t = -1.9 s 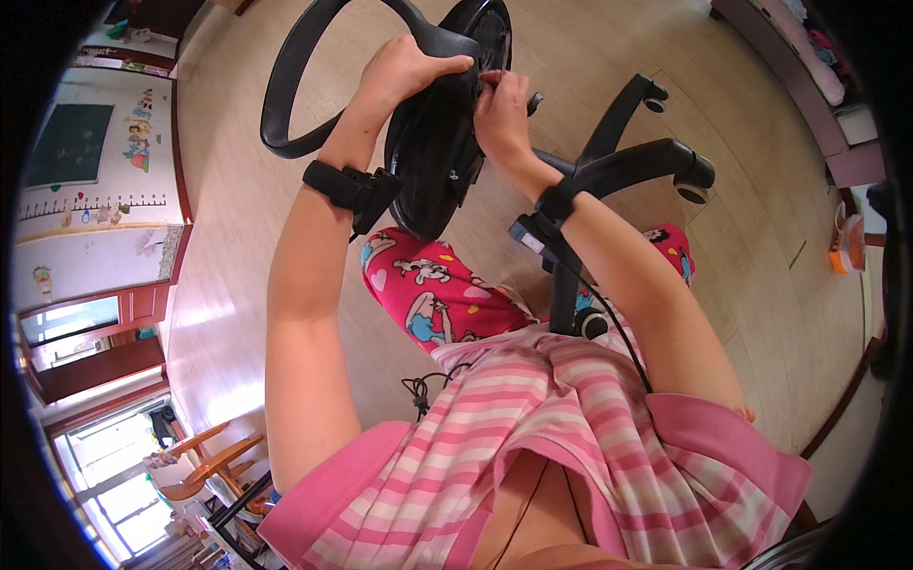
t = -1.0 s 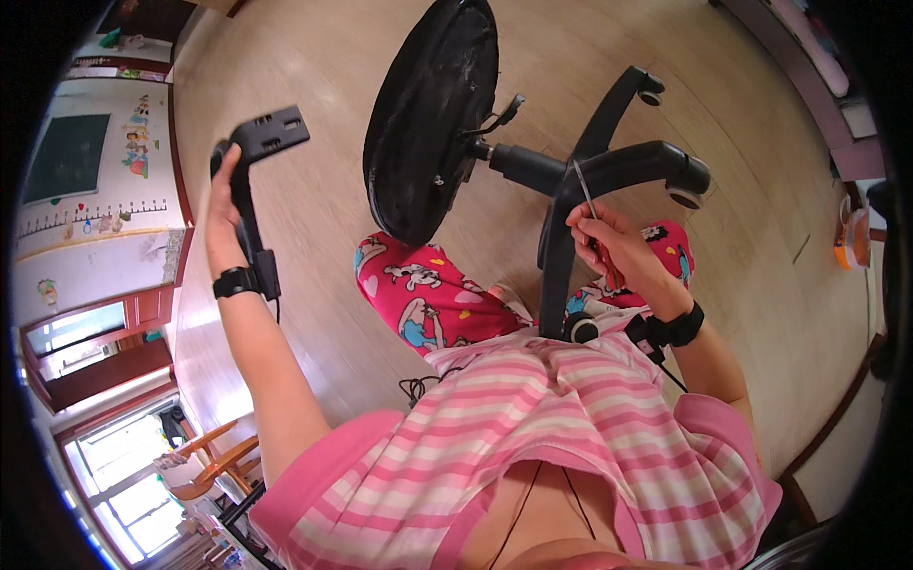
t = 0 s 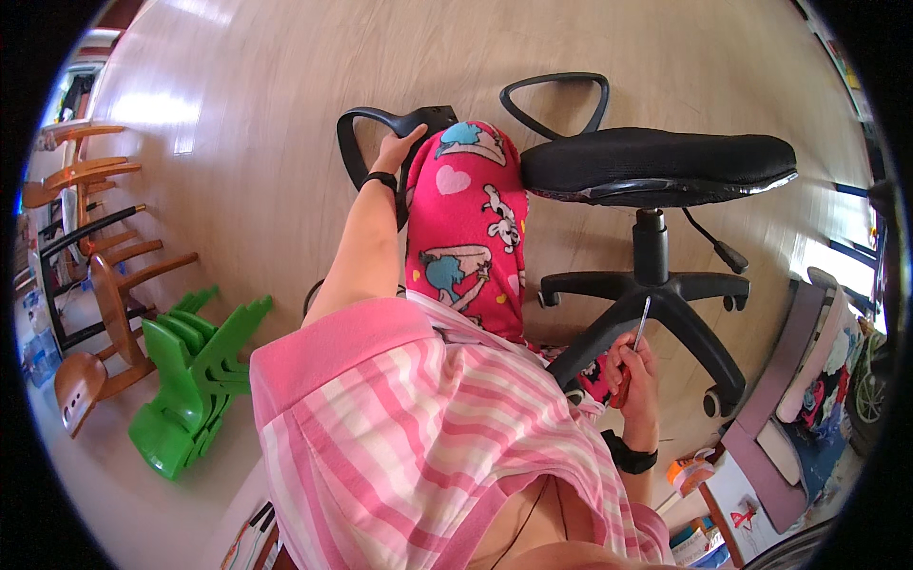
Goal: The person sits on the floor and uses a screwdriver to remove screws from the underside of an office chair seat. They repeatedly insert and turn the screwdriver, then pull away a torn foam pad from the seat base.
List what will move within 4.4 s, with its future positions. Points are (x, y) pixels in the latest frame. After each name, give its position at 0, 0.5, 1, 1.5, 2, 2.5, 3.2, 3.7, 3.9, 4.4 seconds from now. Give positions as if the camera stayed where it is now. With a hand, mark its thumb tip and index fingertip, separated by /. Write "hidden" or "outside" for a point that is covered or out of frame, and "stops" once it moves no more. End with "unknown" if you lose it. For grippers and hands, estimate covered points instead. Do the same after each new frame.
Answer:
black office chair: (653, 174) (653, 174) (653, 174) (653, 174) (665, 164) (677, 177) (625, 151) (616, 130) (642, 143) (694, 244)
red-handled screwdriver: (632, 353) (558, 289) (460, 248) (639, 344) (729, 265) (721, 260) (708, 251) (702, 251) (727, 265) hidden
left hand: (422, 128)/(413, 136) (373, 169)/(384, 157) (360, 168)/(378, 166) (385, 171)/(390, 168) (400, 78)/(401, 66) (682, 186)/(725, 136) (565, 106)/(567, 108) (503, 117)/(524, 122) (525, 119)/(543, 122) (607, 131)/(616, 132)
right hand: (623, 348)/(620, 344) (537, 290)/(527, 288) (485, 297)/(476, 262) (631, 352)/(619, 344) (732, 237)/(718, 230) (726, 240)/(710, 227) (741, 208)/(718, 220) (718, 222)/(705, 212) (744, 237)/(728, 229) (768, 328)/(760, 321)

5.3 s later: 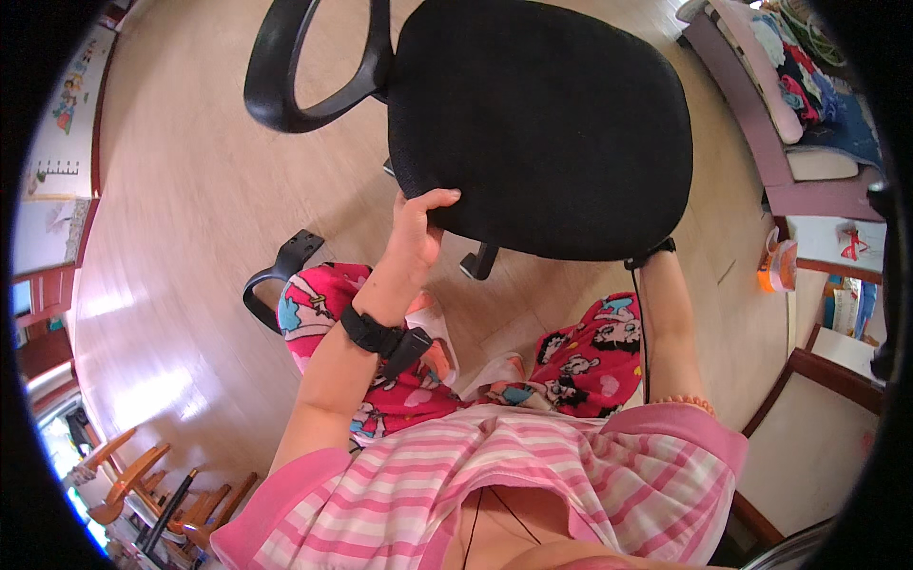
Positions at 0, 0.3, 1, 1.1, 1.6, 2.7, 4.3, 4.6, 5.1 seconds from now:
black office chair: (535, 128) (555, 125) (620, 127) (621, 123) (623, 122) (672, 138) (434, 133) (432, 144) (428, 157)
red-handled screwdriver: hidden hidden (703, 266) (691, 283) (613, 292) (650, 237) hidden (537, 155) (530, 164)
left hand: (449, 191)/(445, 175) (474, 208)/(448, 172) (498, 235)/(531, 209) (535, 264)/(566, 243) (592, 220)/(614, 220) (794, 207)/(755, 149) (466, 4)/(459, 30) (462, 4)/(457, 27) (469, 17)/(463, 17)
right hand: (661, 174)/(640, 182) (701, 202)/(676, 213) (747, 223)/(725, 227) (733, 238)/(706, 242) (665, 238)/(642, 239) (631, 252)/(659, 234) (453, 197)/(477, 166) (505, 161)/(501, 156) (470, 196)/(483, 170)

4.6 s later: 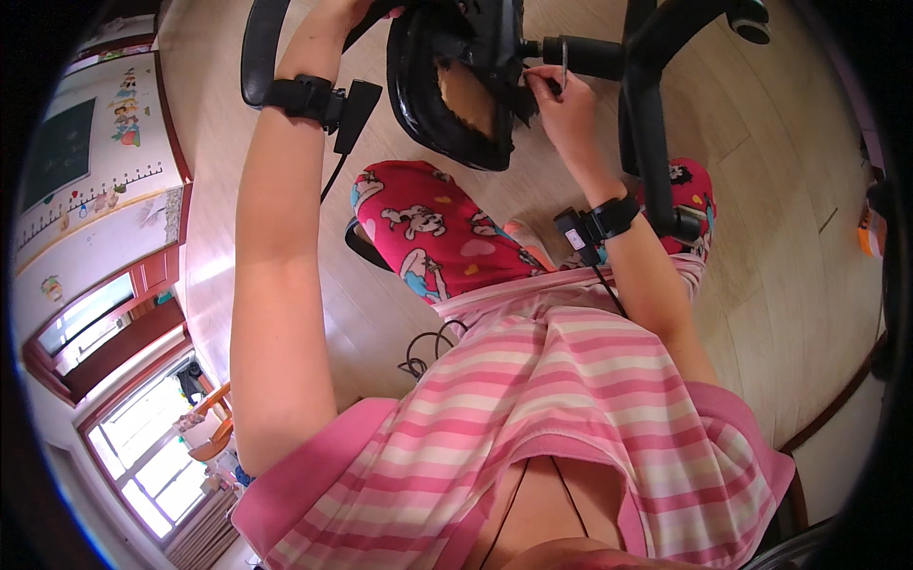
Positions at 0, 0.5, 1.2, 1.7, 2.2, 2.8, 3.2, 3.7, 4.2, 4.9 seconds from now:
red-handled screwdriver: (565, 64) (557, 74) (544, 89) (529, 53) (535, 39) (531, 40) (499, 32) (542, 36) stops
left hand: outside outside outside outside outside outside outside (475, 39)/(462, 33) (456, 40)/(454, 26) (459, 49)/(450, 35)
right hand: (532, 75)/(530, 71) (493, 113)/(507, 87) (529, 61)/(514, 75) (502, 44)/(494, 62) (502, 41)/(500, 62) (505, 41)/(504, 62) (501, 35)/(498, 38) (521, 57)/(541, 66) (538, 45)/(553, 67) (511, 29)/(548, 58)

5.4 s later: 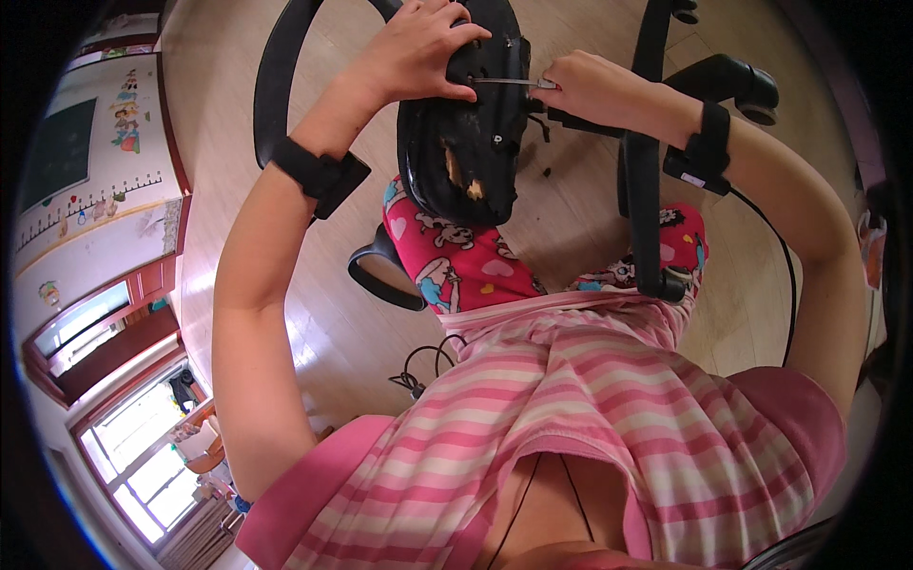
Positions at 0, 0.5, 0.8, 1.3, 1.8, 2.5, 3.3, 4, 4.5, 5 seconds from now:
red-handled screwdriver: (542, 84) (553, 81) (559, 91) (555, 83) (563, 90) (566, 84) (561, 88) (568, 73) (567, 74) (569, 89)
left hand: (472, 92)/(486, 32) (486, 90)/(478, 75) (488, 88)/(479, 78) (485, 91)/(478, 78) (492, 86)/(483, 75) (493, 83)/(484, 72) (490, 84)/(474, 69) (498, 77)/(480, 58) (533, 74)/(536, 66) (519, 80)/(521, 75)
right hand: (535, 92)/(549, 87) (542, 94)/(564, 107) (541, 90)/(564, 116) (547, 90)/(568, 80) (557, 98)/(552, 97) (562, 96)/(575, 84) (571, 77)/(565, 101) (587, 56)/(579, 81) (591, 76)/(584, 90) (588, 81)/(578, 100)

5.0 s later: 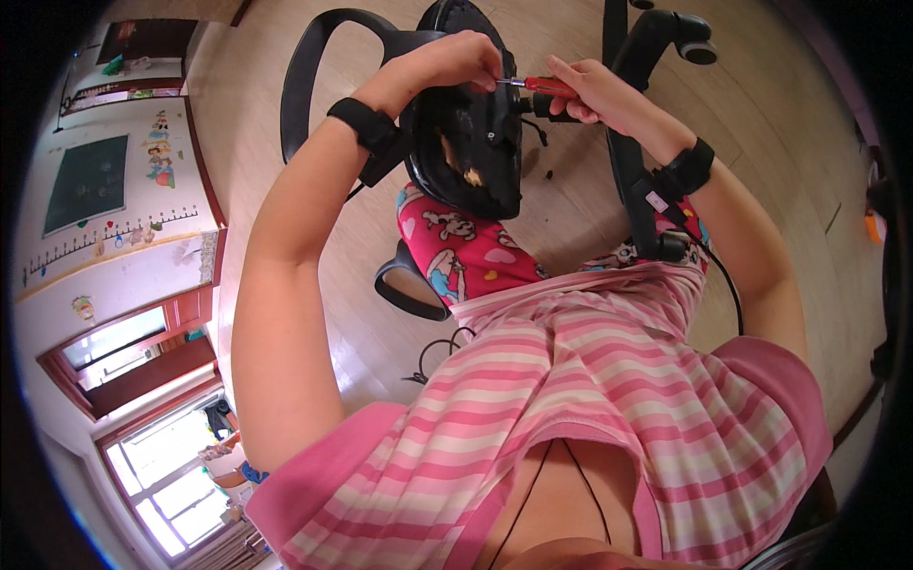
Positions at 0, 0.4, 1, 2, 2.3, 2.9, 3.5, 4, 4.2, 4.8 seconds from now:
red-handled screwdriver: (534, 84) (532, 82) (530, 87) (554, 82) (594, 116) (556, 121) (568, 123) (574, 124) (581, 128) (522, 121)
left hand: (491, 84)/(493, 81) (486, 87)/(490, 83) (470, 84)/(473, 78) (453, 90)/(458, 81) (443, 90)/(455, 83) (466, 84)/(449, 80) (452, 87)/(441, 84) (483, 81)/(464, 79) (522, 63)/(505, 60) (405, 276)/(413, 281)
right hand: (544, 72)/(543, 92) (539, 71)/(538, 81) (535, 92)/(537, 91) (569, 87)/(562, 75) (613, 126)/(608, 113) (572, 131)/(570, 117) (581, 135)/(581, 123) (587, 134)/(586, 126) (591, 135)/(590, 127) (501, 133)/(501, 130)

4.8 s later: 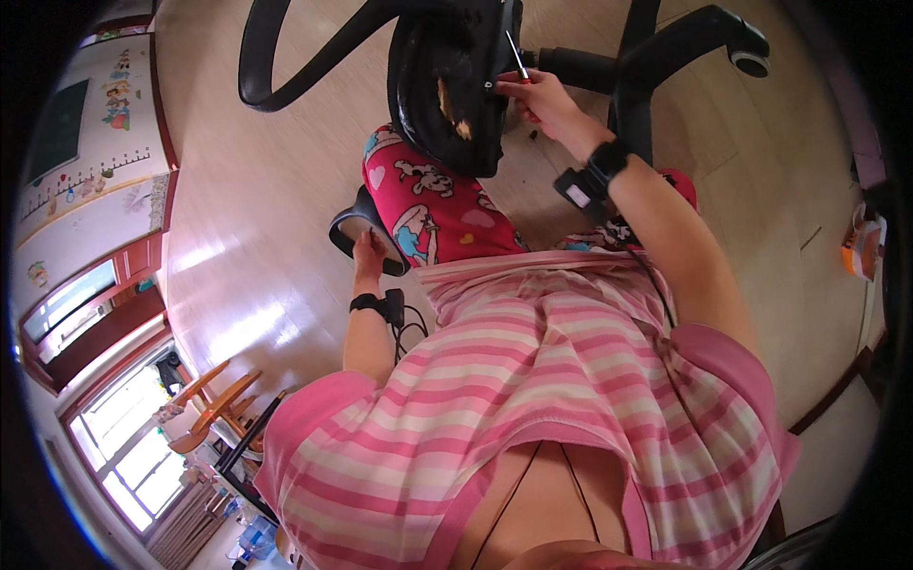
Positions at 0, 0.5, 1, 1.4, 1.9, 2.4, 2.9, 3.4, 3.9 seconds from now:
red-handled screwdriver: (524, 74) (528, 69) (582, 105) (555, 47) (531, 39) (528, 40) (539, 35) (527, 30) (556, 25)
left hand: (363, 228)/(372, 233) (411, 232)/(418, 236) (424, 229)/(430, 230) (351, 198)/(346, 187) outside outside outside outside (503, 21)/(503, 18)
right hand: (498, 84)/(497, 80) (498, 79)/(503, 82) (570, 103)/(563, 107) (559, 52)/(545, 38) (533, 43)/(518, 38) (525, 46)/(534, 46) (526, 20)/(523, 44) (536, 41)/(542, 42) (532, 28)/(545, 40)

